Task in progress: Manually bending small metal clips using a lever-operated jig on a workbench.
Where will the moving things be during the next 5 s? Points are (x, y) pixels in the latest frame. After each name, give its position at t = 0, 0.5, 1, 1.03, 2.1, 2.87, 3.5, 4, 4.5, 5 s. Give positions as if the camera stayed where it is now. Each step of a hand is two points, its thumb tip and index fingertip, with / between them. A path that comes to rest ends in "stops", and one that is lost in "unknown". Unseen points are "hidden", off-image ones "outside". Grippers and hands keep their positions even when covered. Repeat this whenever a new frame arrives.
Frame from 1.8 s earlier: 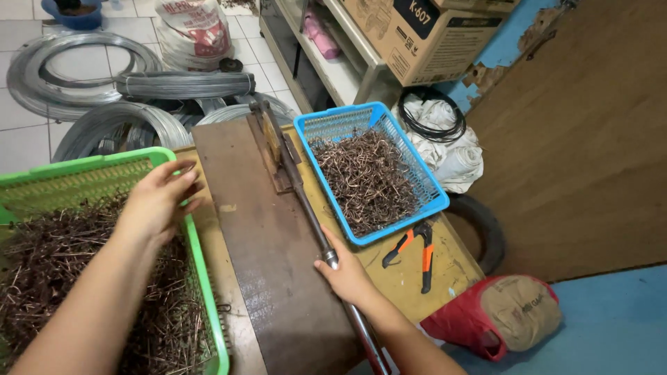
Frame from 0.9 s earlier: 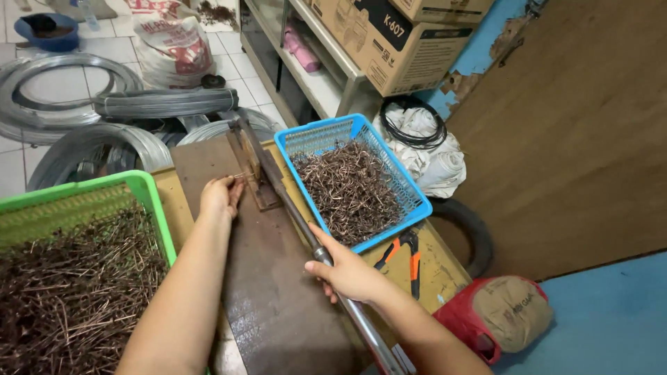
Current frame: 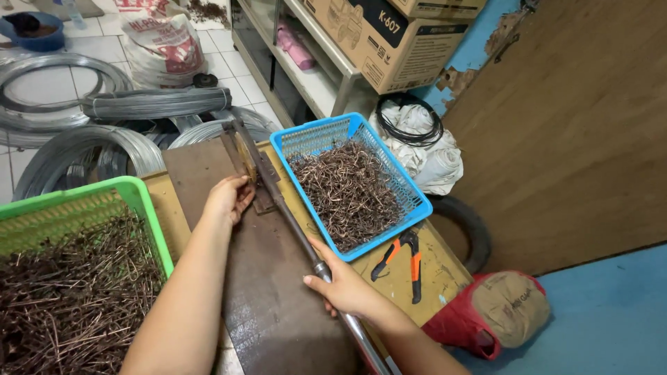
left hand: (246, 179)/(242, 176) (246, 181)/(246, 174) (251, 182)/(248, 175) (251, 182)/(249, 174) (234, 201)/(216, 174) (348, 225)/(352, 191) (348, 227)/(352, 193) (345, 226)/(349, 191) (281, 196)/(273, 181) (241, 179)/(243, 178)
right hand: (306, 279)/(308, 236) (308, 280)/(311, 237) (306, 280)/(309, 235) (305, 280)/(309, 236) (301, 284)/(305, 240) (294, 288)/(307, 249) (312, 284)/(309, 278) (315, 285)/(309, 276) (308, 284)/(311, 277) (301, 286)/(312, 255)

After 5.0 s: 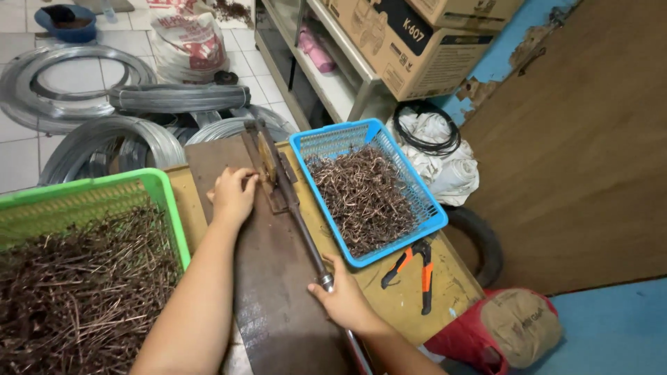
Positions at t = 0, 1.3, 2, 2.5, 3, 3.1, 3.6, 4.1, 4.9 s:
small copper wire clips: (258, 175) (239, 195) hidden hidden hidden hidden hidden hidden hidden
small copper wire clips: hidden hidden hidden hidden hidden hidden hidden (144, 253) (220, 216)
left hand: (255, 176)/(257, 175) (224, 192)/(228, 195) (231, 133)/(251, 123) (176, 208)/(167, 187) (175, 244)/(170, 244) (167, 263)/(169, 250) (171, 279)/(171, 274) (132, 232)/(150, 233) (222, 220)/(222, 211)
right hand: (309, 286)/(321, 256) (320, 285)/(331, 244) (316, 289)/(324, 250) (318, 288)/(325, 250) (316, 286)/(317, 248) stops

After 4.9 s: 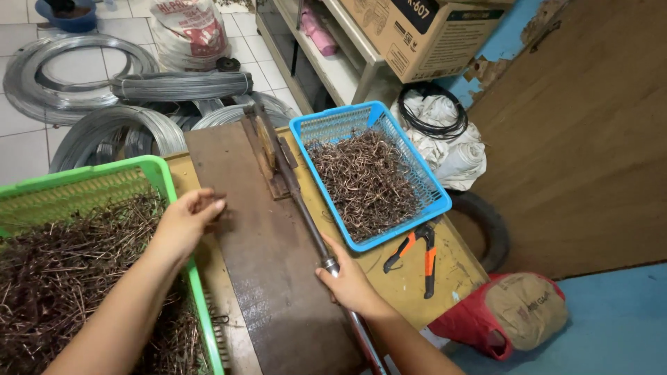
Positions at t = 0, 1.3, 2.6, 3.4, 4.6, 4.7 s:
small copper wire clips: (221, 201) (261, 163) stops
left hand: (223, 205)/(223, 196) (258, 156)/(251, 162) (252, 163)/(254, 163) (258, 163)/(261, 162) (352, 242)/(367, 205) (352, 240)/(366, 204)
right hand: (317, 272)/(320, 232) (316, 266)/(319, 218) (316, 267)/(320, 222) (310, 268)/(316, 226) (311, 273)/(314, 259) (315, 271)/(316, 261)

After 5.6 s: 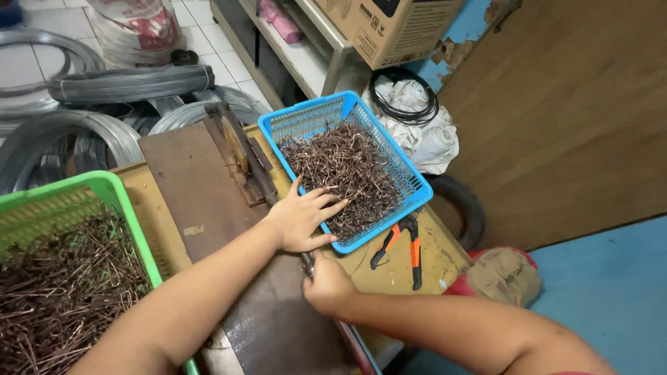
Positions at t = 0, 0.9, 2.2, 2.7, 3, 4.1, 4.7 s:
long steel jig lever: (305, 258) (304, 259) (312, 231) (307, 257) stops
small copper wire clips: (233, 166) (231, 168) (229, 189) (195, 162) (214, 163) hidden hidden
left hand: (337, 240)/(349, 200) (224, 165)/(224, 166) (222, 188)/(226, 185) (190, 165)/(189, 163) (215, 160)/(210, 162) (129, 283)/(74, 257) (143, 290)/(134, 285)
right hand: (308, 276)/(305, 256) (295, 278)/(305, 248) (312, 260)/(308, 207) (299, 275)/(307, 246) (301, 273)/(308, 245) (300, 273)/(300, 236) (301, 276)/(299, 236)

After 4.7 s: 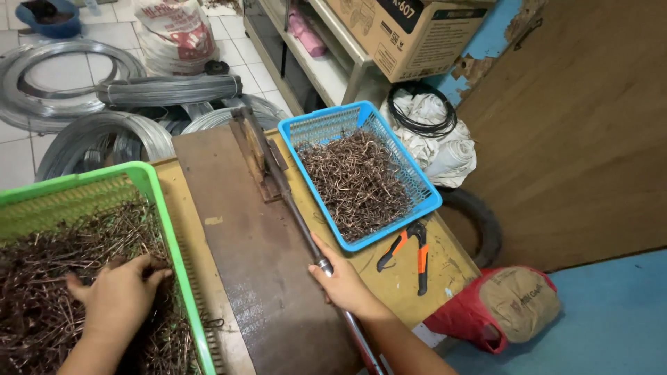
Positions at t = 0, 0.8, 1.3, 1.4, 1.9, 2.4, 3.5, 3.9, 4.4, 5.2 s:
small copper wire clips: hidden (137, 251) (160, 247) (162, 245) (219, 209) (237, 180) (249, 173) (248, 169) (249, 167) (256, 162)
left hand: (168, 271)/(160, 266) (131, 249)/(132, 252) (151, 251)/(159, 248) (151, 251)/(168, 242) (206, 223)/(207, 213) (232, 182)/(234, 179) (245, 170)/(245, 172) (241, 168)/(240, 167) (240, 168)/(240, 170) (251, 162)/(251, 159)
right hand: (311, 268)/(312, 232) (311, 268)/(311, 230) (310, 269)/(311, 231) (310, 269)/(310, 230) (308, 275)/(311, 229) (313, 272)/(311, 224) (313, 262)/(312, 217) (307, 269)/(314, 223) (310, 264)/(315, 218) (306, 262)/(312, 223)

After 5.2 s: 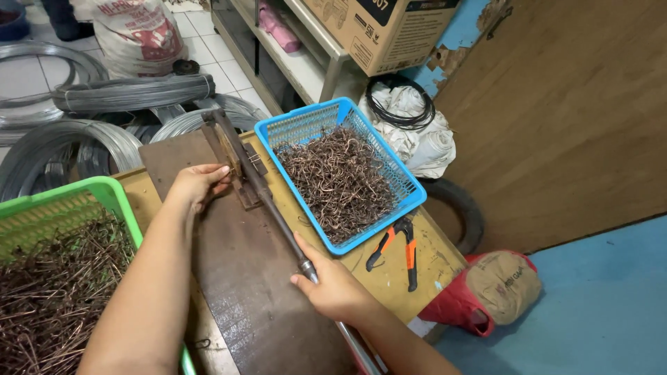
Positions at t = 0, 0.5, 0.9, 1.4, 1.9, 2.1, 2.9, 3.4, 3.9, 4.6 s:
left hand: (228, 169)/(227, 166) (197, 138)/(179, 144) (339, 233)/(338, 183) (343, 231)/(341, 187) (342, 232)/(342, 190) (343, 231)/(344, 191) (324, 213)/(322, 173) (222, 169)/(221, 169) stops
right hand: (293, 275)/(296, 232) (296, 275)/(304, 232) (295, 275)/(297, 248) (287, 280)/(298, 259) (286, 273)/(297, 249) (291, 271)/(300, 254) (288, 271)/(300, 267) (288, 271)/(304, 277) (289, 274)/(305, 278) (292, 277)/(302, 258)

